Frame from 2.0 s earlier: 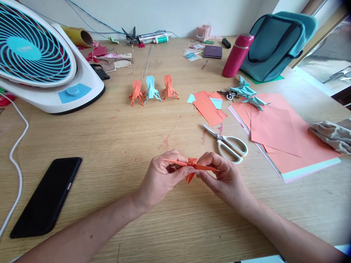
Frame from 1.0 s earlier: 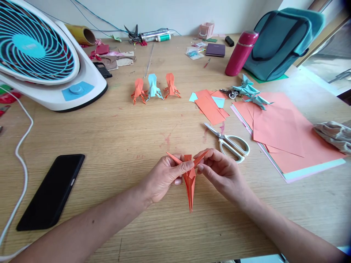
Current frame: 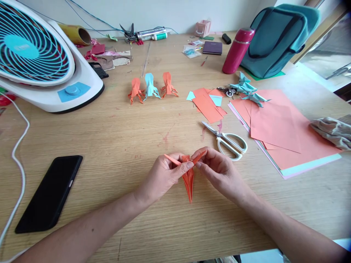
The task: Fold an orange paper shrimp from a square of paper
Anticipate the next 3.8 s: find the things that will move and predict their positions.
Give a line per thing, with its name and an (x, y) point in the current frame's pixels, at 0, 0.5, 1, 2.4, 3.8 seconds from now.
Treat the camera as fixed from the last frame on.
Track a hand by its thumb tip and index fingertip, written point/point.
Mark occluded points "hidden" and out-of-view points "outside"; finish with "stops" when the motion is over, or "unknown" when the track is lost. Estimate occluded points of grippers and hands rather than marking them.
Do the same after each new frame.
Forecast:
left hand: (198, 165)/(191, 171) (195, 164)/(189, 172) (199, 170)/(195, 172) (193, 167)/(193, 169) (191, 169)/(193, 172)
right hand: (194, 161)/(194, 165) (197, 160)/(195, 163) (205, 166)/(199, 168) (198, 165)/(201, 167) (203, 168)/(197, 171)

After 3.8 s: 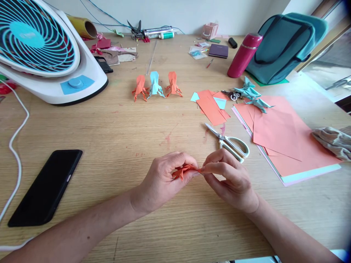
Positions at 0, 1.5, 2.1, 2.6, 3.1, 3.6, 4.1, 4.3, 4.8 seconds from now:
left hand: (194, 171)/(196, 174) (192, 166)/(198, 166) (194, 170)/(198, 169) (194, 173)/(201, 173) (192, 173)/(200, 172) (194, 172)/(199, 169) (194, 172)/(200, 170) (193, 170)/(198, 169) (196, 168)/(196, 169)
right hand: (206, 171)/(201, 173) (203, 167)/(198, 172) (196, 172)/(200, 172) (195, 173)/(199, 176) (194, 172)/(200, 176) (198, 171)/(198, 166) (200, 171)/(200, 167) (201, 171)/(200, 171) (205, 170)/(199, 173)

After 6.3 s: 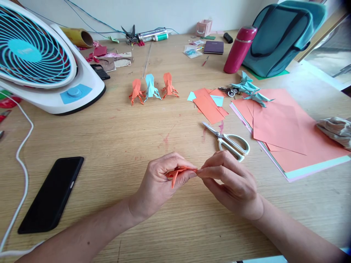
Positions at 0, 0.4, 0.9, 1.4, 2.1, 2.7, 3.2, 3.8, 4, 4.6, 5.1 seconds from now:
left hand: (196, 174)/(199, 174) (194, 171)/(198, 172) (196, 174)/(196, 176) (195, 171)/(197, 174) (200, 175)/(193, 180) (201, 174)/(192, 179) (200, 172)/(191, 179) (197, 171)/(192, 178) (194, 170)/(191, 176) (194, 171)/(196, 173) (191, 168)/(190, 174)
right hand: (205, 172)/(197, 175) (207, 172)/(195, 173) (204, 174)/(198, 179) (205, 174)/(197, 174) (208, 179)/(198, 182) (208, 183)/(200, 190) (209, 183)/(198, 190) (203, 181)/(197, 184) (197, 180)/(197, 176) (199, 173)/(201, 177) (197, 174)/(197, 176)

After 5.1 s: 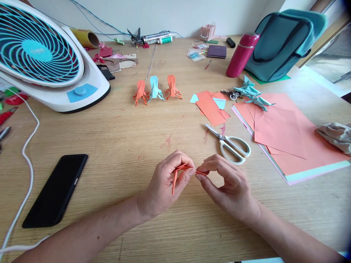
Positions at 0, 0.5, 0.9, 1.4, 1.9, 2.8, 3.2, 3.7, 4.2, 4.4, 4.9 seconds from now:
left hand: (194, 167)/(193, 174) (194, 167)/(192, 173) (198, 170)/(199, 172) (200, 173)/(200, 176) (200, 172)/(199, 175) (202, 170)/(198, 177) (204, 174)/(201, 177) (201, 174)/(202, 177) (198, 172)/(199, 175) stops
right hand: (200, 174)/(200, 176) (205, 171)/(202, 171) (207, 172)/(201, 174) (208, 173)/(201, 177) (211, 175)/(202, 179) (208, 176)/(202, 179) (211, 176)/(204, 177) (208, 174)/(202, 176) (208, 173)/(203, 175) (207, 172)/(203, 173) (202, 172)/(203, 174)

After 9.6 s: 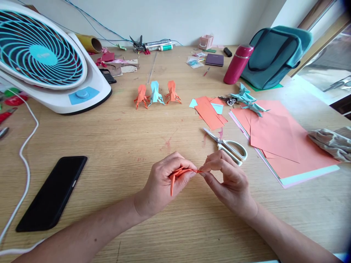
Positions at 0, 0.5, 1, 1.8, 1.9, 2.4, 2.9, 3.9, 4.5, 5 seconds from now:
right hand: (204, 171)/(201, 174) (203, 172)/(200, 174) (205, 174)/(200, 177) (205, 173)/(200, 176) (205, 173)/(200, 177) (205, 174)/(200, 176) (207, 174)/(201, 177) (209, 175)/(202, 178) (199, 171)/(200, 178) (195, 173)/(199, 180)

